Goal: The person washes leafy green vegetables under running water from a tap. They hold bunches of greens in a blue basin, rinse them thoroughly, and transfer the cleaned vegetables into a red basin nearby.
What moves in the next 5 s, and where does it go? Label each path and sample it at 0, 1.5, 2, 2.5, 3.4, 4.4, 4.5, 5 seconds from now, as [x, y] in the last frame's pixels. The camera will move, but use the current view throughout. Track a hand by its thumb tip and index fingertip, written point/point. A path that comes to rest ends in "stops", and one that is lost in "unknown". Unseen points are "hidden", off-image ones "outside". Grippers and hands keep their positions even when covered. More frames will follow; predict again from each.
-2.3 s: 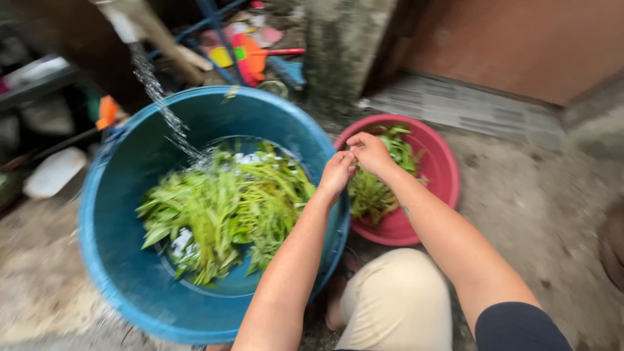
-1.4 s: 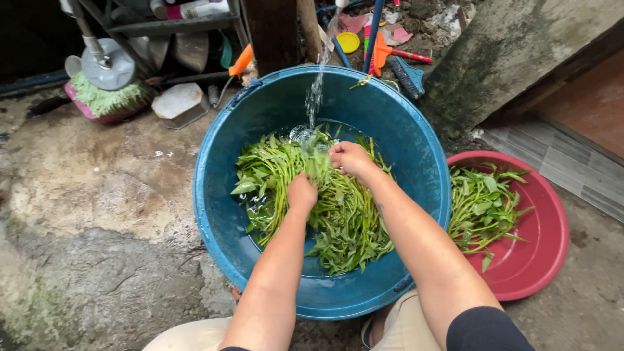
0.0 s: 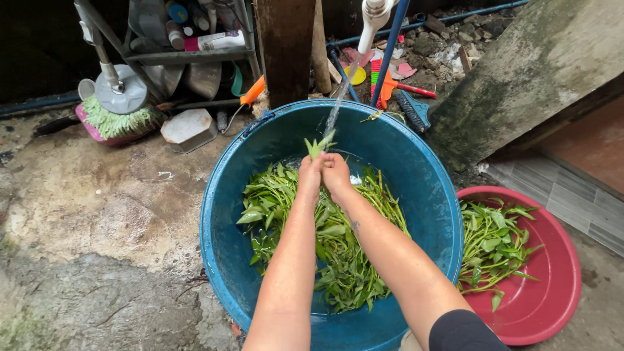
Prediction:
leafy water spinach sprig: [318, 148] [304, 154] [313, 154] [312, 159] [323, 170] [312, 164] [311, 163] [314, 168]
left hand: [320, 154]/[320, 152] [314, 160]/[308, 149] [317, 159]/[318, 150] [312, 156]/[315, 150] [314, 159]/[322, 159] [311, 159]/[310, 155] stops
right hand: [320, 167]/[322, 157] [308, 135]/[310, 133] [316, 140]/[315, 135] [311, 150]/[312, 143] [319, 153]/[320, 144] [315, 156]/[319, 158] stops

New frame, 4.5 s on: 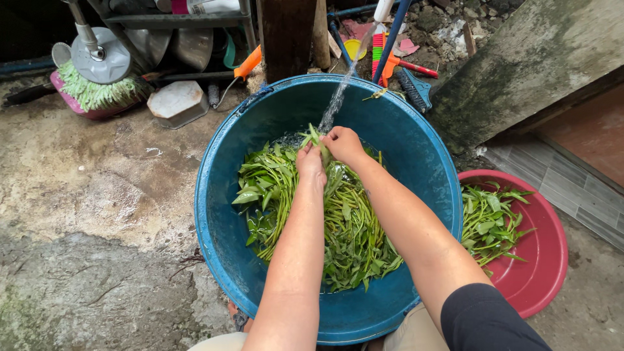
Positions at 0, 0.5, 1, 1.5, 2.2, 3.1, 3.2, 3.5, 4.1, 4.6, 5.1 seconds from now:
leafy water spinach sprig: [320, 145] [323, 150] [324, 155] [317, 141] [316, 143] [319, 159] [320, 159] [320, 158] [316, 155] [313, 153] [312, 145]
left hand: [319, 145]/[313, 141] [319, 144]/[315, 140] [315, 146]/[324, 146] [317, 146]/[315, 134] [312, 142]/[313, 140] [312, 144]/[299, 141] [316, 144]/[309, 140] [321, 146]/[320, 142] [308, 152]/[314, 153] [308, 156]/[314, 157] [310, 151]/[313, 155]
right hand: [322, 138]/[329, 143] [324, 139]/[327, 139] [324, 138]/[325, 138] [319, 150]/[318, 142] [317, 146]/[317, 142] [320, 146]/[324, 146] [321, 144]/[325, 143] [322, 140]/[326, 140] [330, 150]/[330, 147] [318, 151]/[319, 148] [317, 148]/[318, 146]

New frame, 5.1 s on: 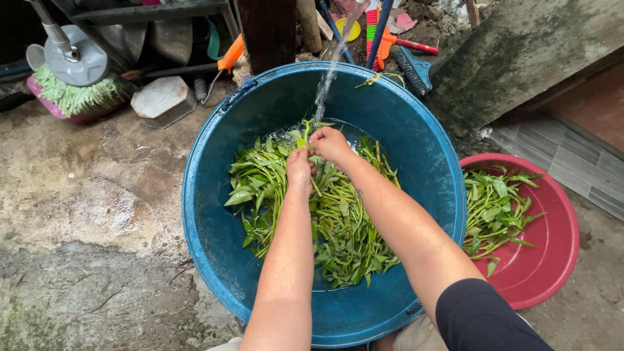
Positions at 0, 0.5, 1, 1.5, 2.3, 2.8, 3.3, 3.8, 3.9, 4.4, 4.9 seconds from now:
leafy water spinach sprig: [305, 140] [307, 139] [306, 134] [309, 132] [317, 135] [314, 149] [315, 156] [315, 167] [315, 168] [323, 173] [336, 178]
left hand: [304, 146]/[308, 150] [301, 145]/[308, 148] [305, 144]/[311, 146] [311, 142]/[313, 148] [320, 150]/[319, 149] [301, 142]/[312, 142] [303, 145]/[307, 142] [296, 147]/[300, 144] [296, 147]/[300, 144] [295, 147]/[296, 142] [295, 146]/[295, 141]
right hand: [310, 143]/[311, 141] [311, 140]/[312, 140] [312, 141]/[312, 142] [317, 139]/[317, 140] [317, 139]/[319, 142] [316, 154]/[316, 155] [320, 167]/[321, 167] [324, 179]/[325, 179] [326, 182]/[327, 182] [333, 185]/[334, 186] [352, 188]/[353, 190]

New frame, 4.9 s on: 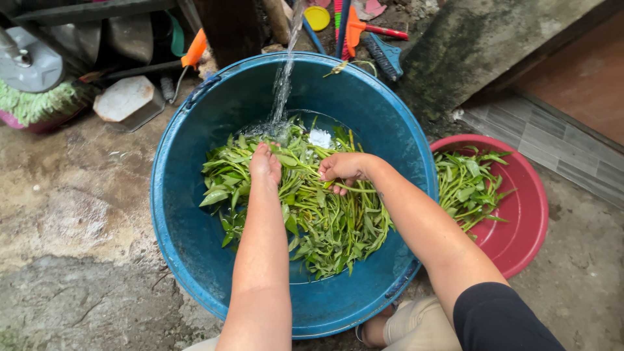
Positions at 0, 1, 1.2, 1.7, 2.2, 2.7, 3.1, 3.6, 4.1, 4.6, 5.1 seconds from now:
leafy water spinach sprig: [308, 170] [487, 168] [476, 179] [476, 179] hidden hidden hidden hidden hidden hidden hidden
long leafy water spinach stalk: hidden hidden hidden hidden hidden [330, 185] [328, 124] [305, 123] [277, 132] [260, 122] [266, 133]
left hand: [265, 140]/[266, 135] [376, 157]/[379, 153] [363, 158]/[364, 153] [337, 180]/[335, 174] [327, 159]/[325, 156] [298, 137]/[296, 133] [315, 143]/[324, 141] [289, 144]/[286, 134] [268, 136]/[258, 134] [265, 131]/[251, 121] [260, 138]/[251, 128]
right hand: [323, 178]/[323, 180] [489, 167]/[502, 161] [468, 156]/[475, 150] [343, 187]/[344, 177] [330, 161]/[332, 153] [321, 169]/[325, 172] [332, 80]/[332, 86] [327, 97]/[329, 92] [280, 109]/[277, 94] [266, 121]/[276, 108] [271, 105]/[269, 110]

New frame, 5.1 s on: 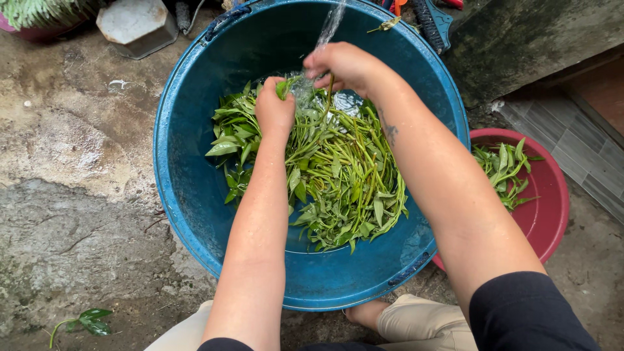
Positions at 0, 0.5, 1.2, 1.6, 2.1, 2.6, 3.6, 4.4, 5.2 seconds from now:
long leafy water spinach stalk: [297, 90] [290, 103] [313, 94] [312, 89] [315, 97] [311, 95] [309, 97] [312, 83] [300, 87]
left hand: [289, 95]/[280, 81] [266, 105]/[264, 92] [309, 83]/[313, 80] [309, 82]/[307, 76] [303, 86]/[311, 77] [296, 80]/[299, 71] [297, 80]/[298, 80] [316, 97]/[318, 98] [315, 96]/[310, 88]
right hand: [313, 59]/[307, 64] [315, 77]/[322, 54] [310, 67]/[308, 68] [315, 64]/[314, 63] [318, 66]/[320, 59] [312, 76]/[314, 65] [306, 92]/[305, 66] [320, 69]/[324, 37] [306, 89]/[311, 79]

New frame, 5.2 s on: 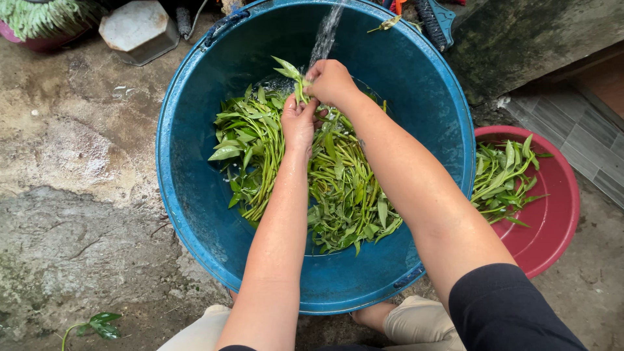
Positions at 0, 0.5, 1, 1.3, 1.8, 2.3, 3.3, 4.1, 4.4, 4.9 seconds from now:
long leafy water spinach stalk: [300, 90] [299, 90] [286, 96] [291, 98] [298, 92] [303, 91] [317, 101] [328, 107] [332, 110] [344, 107]
left hand: [315, 98]/[310, 90] [311, 95]/[310, 92] [270, 80]/[270, 88] [273, 86]/[281, 95] [288, 85]/[294, 90] [301, 86]/[305, 85] [299, 89]/[314, 89] [299, 86]/[312, 83] [302, 87]/[312, 81] [300, 89]/[307, 81]
right hand: [307, 91]/[311, 81] [306, 87]/[316, 82] [327, 109]/[317, 92] [299, 108]/[305, 96] [307, 80]/[315, 92] [312, 84]/[319, 87] [327, 110]/[327, 102] [345, 129]/[347, 123] [353, 133]/[354, 128] [373, 124]/[374, 121]

